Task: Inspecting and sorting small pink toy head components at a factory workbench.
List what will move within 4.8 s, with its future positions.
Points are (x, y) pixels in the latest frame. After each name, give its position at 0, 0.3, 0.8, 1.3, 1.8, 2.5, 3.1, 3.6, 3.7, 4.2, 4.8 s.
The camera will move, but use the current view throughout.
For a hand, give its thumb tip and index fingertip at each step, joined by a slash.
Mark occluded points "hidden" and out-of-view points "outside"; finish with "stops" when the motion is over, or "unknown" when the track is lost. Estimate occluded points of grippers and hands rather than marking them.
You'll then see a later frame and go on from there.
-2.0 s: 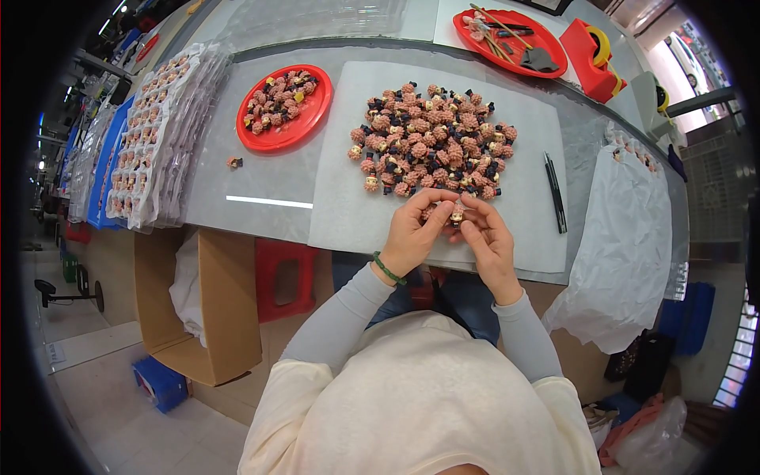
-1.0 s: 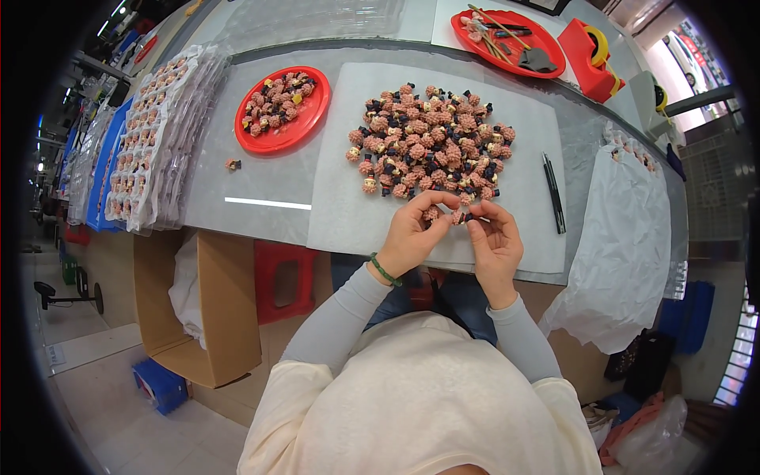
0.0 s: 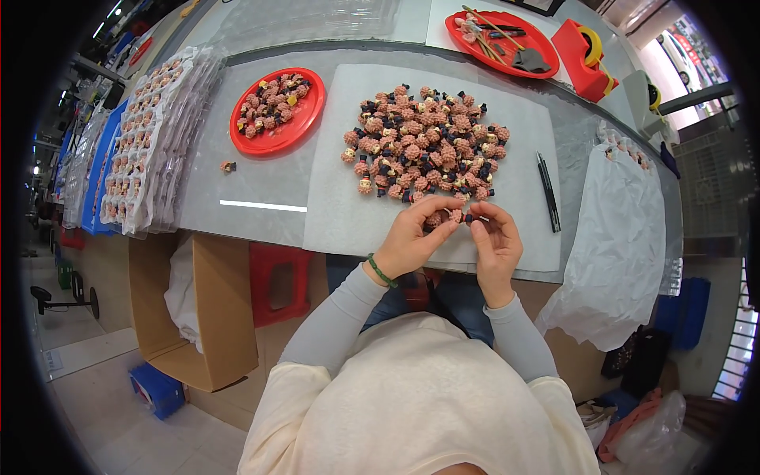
wooden-handled brush: (494, 27) (494, 27) (494, 27) (490, 24) (544, 10) (571, 221) (506, 267) (509, 269) (506, 270) (516, 270) (509, 240)
pink-headed toy figurine: (461, 216) (462, 216) (460, 220) (465, 234) (462, 228) (461, 210) (454, 208) (455, 206) (454, 203) (469, 209) (460, 195)
left hand: (454, 225)/(460, 202) (454, 224)/(460, 204) (455, 231)/(458, 211) (457, 245)/(463, 226) (455, 240)/(462, 222) (454, 221)/(457, 200) (451, 216)/(453, 199) (448, 213)/(451, 200) (449, 211)/(452, 199) (459, 210)/(462, 202) (455, 205)/(455, 192)
right hand: (474, 225)/(481, 204) (477, 224)/(482, 203) (519, 77)/(519, 63) (512, 40)/(510, 33) (530, 28)/(527, 11) (582, 221)/(570, 196) (495, 253)/(495, 245) (494, 260)/(497, 252) (493, 261)/(495, 253) (511, 260)/(506, 256) (508, 243)/(505, 245)

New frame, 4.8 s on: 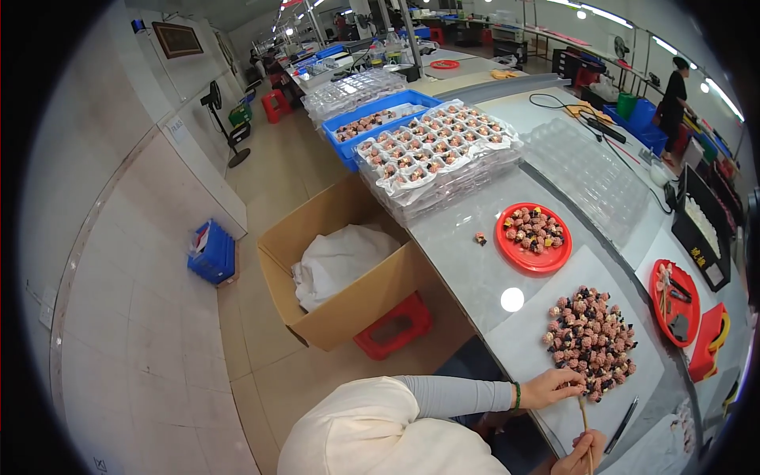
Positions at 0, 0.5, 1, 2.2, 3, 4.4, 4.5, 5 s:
wooden-handled brush: (587, 432) (609, 438) (608, 429) (605, 421) stops
pink-headed toy figurine: (583, 388) (578, 390) (573, 392) (584, 415) (566, 416) (676, 432) (676, 432) hidden
pink-headed toy figurine: hidden hidden (555, 388) (564, 400) (567, 407) hidden hidden hidden
left hand: (577, 391)/(581, 384) (576, 396)/(580, 391) (568, 395)/(575, 387) (567, 402)/(582, 392) (561, 412)/(575, 391) (550, 399)/(557, 398) stops
right hand: (584, 434)/(579, 435) (606, 442)/(614, 428) (601, 443)/(613, 422) (573, 420)/(598, 409) (560, 422)/(578, 405) (671, 439)/(681, 429) (670, 439)/(680, 430) (679, 440)/(682, 439)

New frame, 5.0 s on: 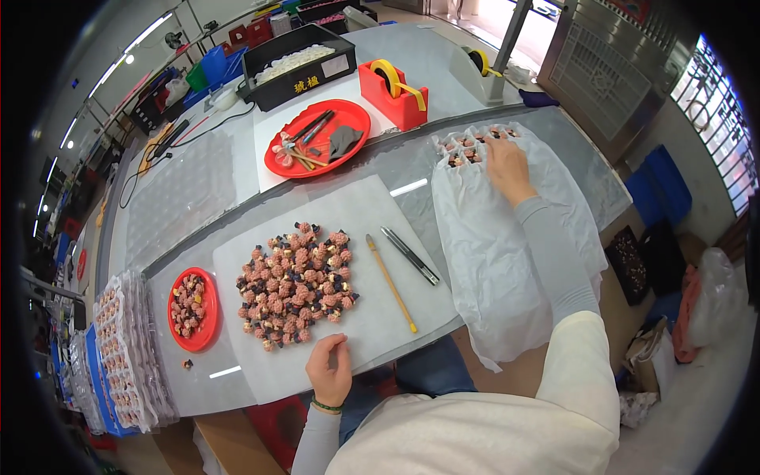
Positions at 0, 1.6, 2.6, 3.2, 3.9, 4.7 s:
left hand: (339, 345)/(339, 338) (350, 338)/(347, 331) (353, 353)/(354, 344) (323, 331)/(340, 319) (331, 329)/(332, 313) (332, 328)/(335, 313)
right hand: (481, 150)/(483, 144) (459, 135)/(461, 121) (356, 300)/(325, 294) (341, 333)/(337, 319) (345, 325)/(341, 317) (347, 327)/(343, 317)

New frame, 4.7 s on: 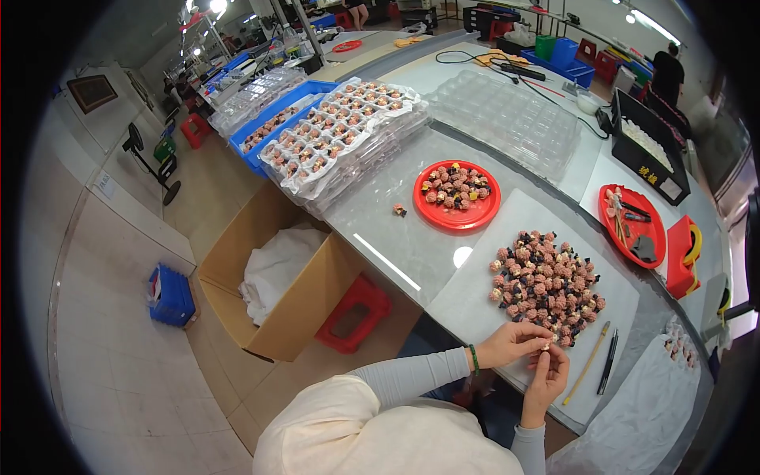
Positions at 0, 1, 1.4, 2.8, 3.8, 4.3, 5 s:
wooden-handled brush: (588, 363) (588, 363) (588, 363) (588, 363) (598, 368) (610, 392) (596, 364)
right hand: (546, 355)/(549, 346) (537, 360)/(549, 345) (533, 359)/(550, 346) (532, 359)/(553, 347) (600, 363)/(602, 347) (608, 365)/(611, 354) (571, 356)/(559, 357)

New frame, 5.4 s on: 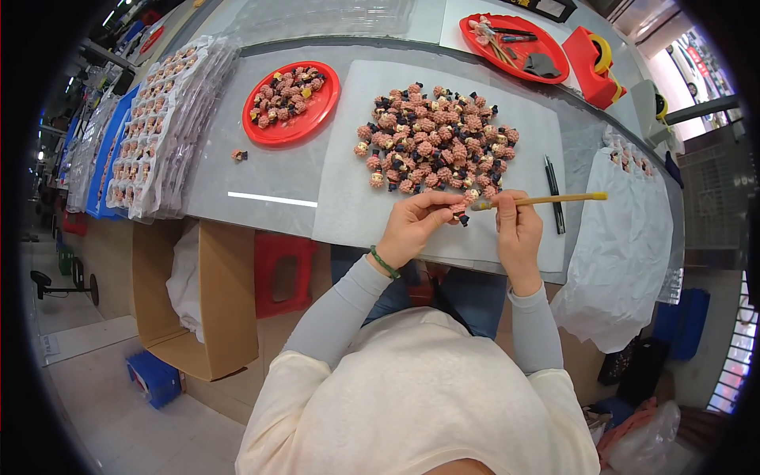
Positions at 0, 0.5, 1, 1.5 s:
wooden-handled brush: (539, 199) (534, 225) (533, 184) (533, 184)
left hand: (451, 213)/(462, 199) (447, 211)/(458, 197) (440, 200)/(456, 201) (446, 201)/(461, 195)
right hand: (507, 198)/(495, 203) (521, 200)/(520, 187) (517, 203)/(515, 185) (488, 203)/(495, 191)

